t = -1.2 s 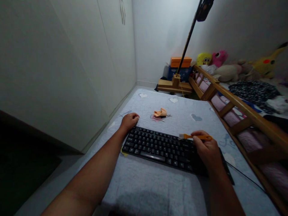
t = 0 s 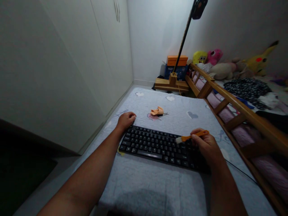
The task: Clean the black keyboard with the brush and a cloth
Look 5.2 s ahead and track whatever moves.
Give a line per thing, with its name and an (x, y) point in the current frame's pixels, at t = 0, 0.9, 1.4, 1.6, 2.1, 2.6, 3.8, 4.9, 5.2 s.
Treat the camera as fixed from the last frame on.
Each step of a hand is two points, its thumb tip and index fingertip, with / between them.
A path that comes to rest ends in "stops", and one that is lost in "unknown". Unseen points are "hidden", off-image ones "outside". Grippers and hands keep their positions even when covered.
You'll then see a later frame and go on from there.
small brush with orange handle: (191, 137) (186, 121) (177, 117) (177, 117) (175, 118) (178, 121) stops
small orange cloth: (157, 111) (157, 111) (157, 111) (157, 111) (157, 111) (157, 112) (171, 139) (171, 143) (173, 145)
cotton swab: hidden hidden hidden hidden hidden hidden (169, 141) (155, 118) (156, 118)
left hand: (135, 117)/(136, 118) (135, 117)/(136, 118) (135, 117)/(136, 118) (135, 117)/(136, 118) (135, 117)/(136, 118) (135, 116)/(136, 118) (155, 129)/(153, 132) (151, 120)/(153, 121) (155, 118)/(156, 116)
right hand: (191, 135)/(191, 135) (189, 121)/(192, 120) (179, 119)/(181, 117) (179, 119)/(181, 118) (179, 120)/(179, 119) (161, 116)/(157, 118) (174, 135)/(178, 136) (176, 140)/(175, 136) (176, 140)/(176, 135)

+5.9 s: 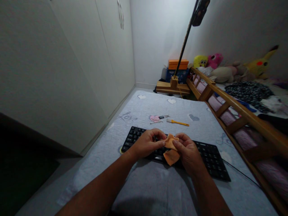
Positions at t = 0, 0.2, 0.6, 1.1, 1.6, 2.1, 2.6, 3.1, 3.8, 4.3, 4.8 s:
small orange cloth: (171, 149) (170, 144) (166, 143) (171, 145) (175, 148) (171, 147) (172, 151) (169, 146) (166, 142) (165, 150) (168, 151)
left hand: (169, 145)/(165, 141) (164, 138)/(162, 138) (160, 134)/(158, 131) (163, 143)/(163, 137) (168, 152)/(173, 152) (170, 152)/(169, 140) (169, 150)/(169, 139) (159, 134)/(165, 138) (161, 141)/(161, 140) (161, 141)/(163, 138) (162, 150)/(163, 146)
right hand: (174, 140)/(176, 139) (172, 143)/(171, 137) (169, 149)/(167, 146) (171, 141)/(169, 140) (176, 139)/(177, 138) (172, 141)/(174, 140) (174, 140)/(174, 140) (173, 141)/(172, 144) (172, 141)/(172, 142) (172, 145)/(171, 139) (178, 144)/(173, 143)

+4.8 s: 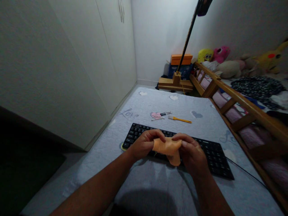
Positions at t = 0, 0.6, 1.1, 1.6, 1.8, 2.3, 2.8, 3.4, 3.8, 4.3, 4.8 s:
small orange cloth: (169, 148) (172, 146) (168, 144) (171, 144) (171, 146) (175, 142) (176, 142) (170, 141) (169, 141) (174, 138) (175, 139)
left hand: (163, 147)/(164, 143) (153, 132)/(157, 132) (168, 145)/(171, 139) (169, 144)/(165, 144) (167, 143)/(167, 144) (163, 141)/(165, 139) (148, 123)/(151, 122) (130, 116)/(131, 114) (133, 118)/(134, 117) (136, 120)/(137, 120) (137, 121)/(138, 122)
right hand: (180, 142)/(174, 140) (174, 140)/(174, 137) (170, 141)/(172, 137) (173, 137)/(170, 137) (174, 136)/(171, 137) (172, 136)/(172, 138) (176, 136)/(175, 139) (169, 142)/(168, 145) (168, 143)/(166, 145) (174, 140)/(172, 142) (175, 140)/(174, 142)

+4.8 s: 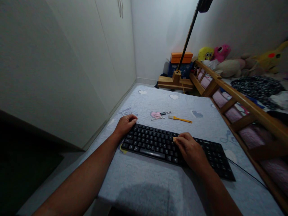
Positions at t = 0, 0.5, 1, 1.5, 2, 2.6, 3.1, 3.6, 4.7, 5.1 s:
small orange cloth: (176, 139) (175, 134) (182, 135) (181, 134) (183, 136) (189, 138) (180, 135) (188, 138) (181, 136) (189, 139)
right hand: (176, 141)/(175, 143) (176, 134)/(174, 136) (183, 135)/(181, 137) (182, 134)/(180, 136) (183, 137)/(181, 139) (190, 139)/(187, 140) (182, 136)/(178, 137) (190, 139)/(187, 140) (182, 138)/(179, 138) (190, 140)/(187, 141)

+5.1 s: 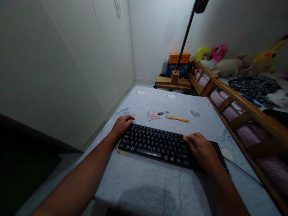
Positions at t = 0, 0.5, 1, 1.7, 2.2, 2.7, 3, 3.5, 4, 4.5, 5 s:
small orange cloth: (185, 138) (186, 138) (178, 136) (172, 135) (174, 135) (173, 135) (176, 135) (173, 135) (172, 136) (175, 137) (172, 136)
right hand: (187, 139)/(184, 141) (188, 139)/(185, 141) (178, 137)/(176, 139) (173, 136)/(171, 138) (175, 135)/(174, 137) (174, 136)/(171, 137) (177, 137)/(175, 138) (173, 136)/(171, 138) (173, 137)/(171, 139) (176, 138)/(174, 140) (173, 137)/(171, 138)

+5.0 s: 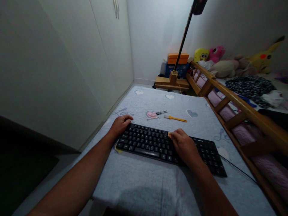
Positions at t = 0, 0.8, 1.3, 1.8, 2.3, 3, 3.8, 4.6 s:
small orange cloth: (170, 135) (176, 136) (179, 136) (183, 137) (185, 137) (185, 137) (176, 137) (172, 136)
right hand: (171, 136)/(168, 137) (177, 137)/(175, 138) (180, 137)/(178, 140) (184, 137)/(182, 139) (186, 137)/(184, 139) (186, 137)/(184, 138) (177, 138)/(175, 140) (173, 137)/(171, 139)

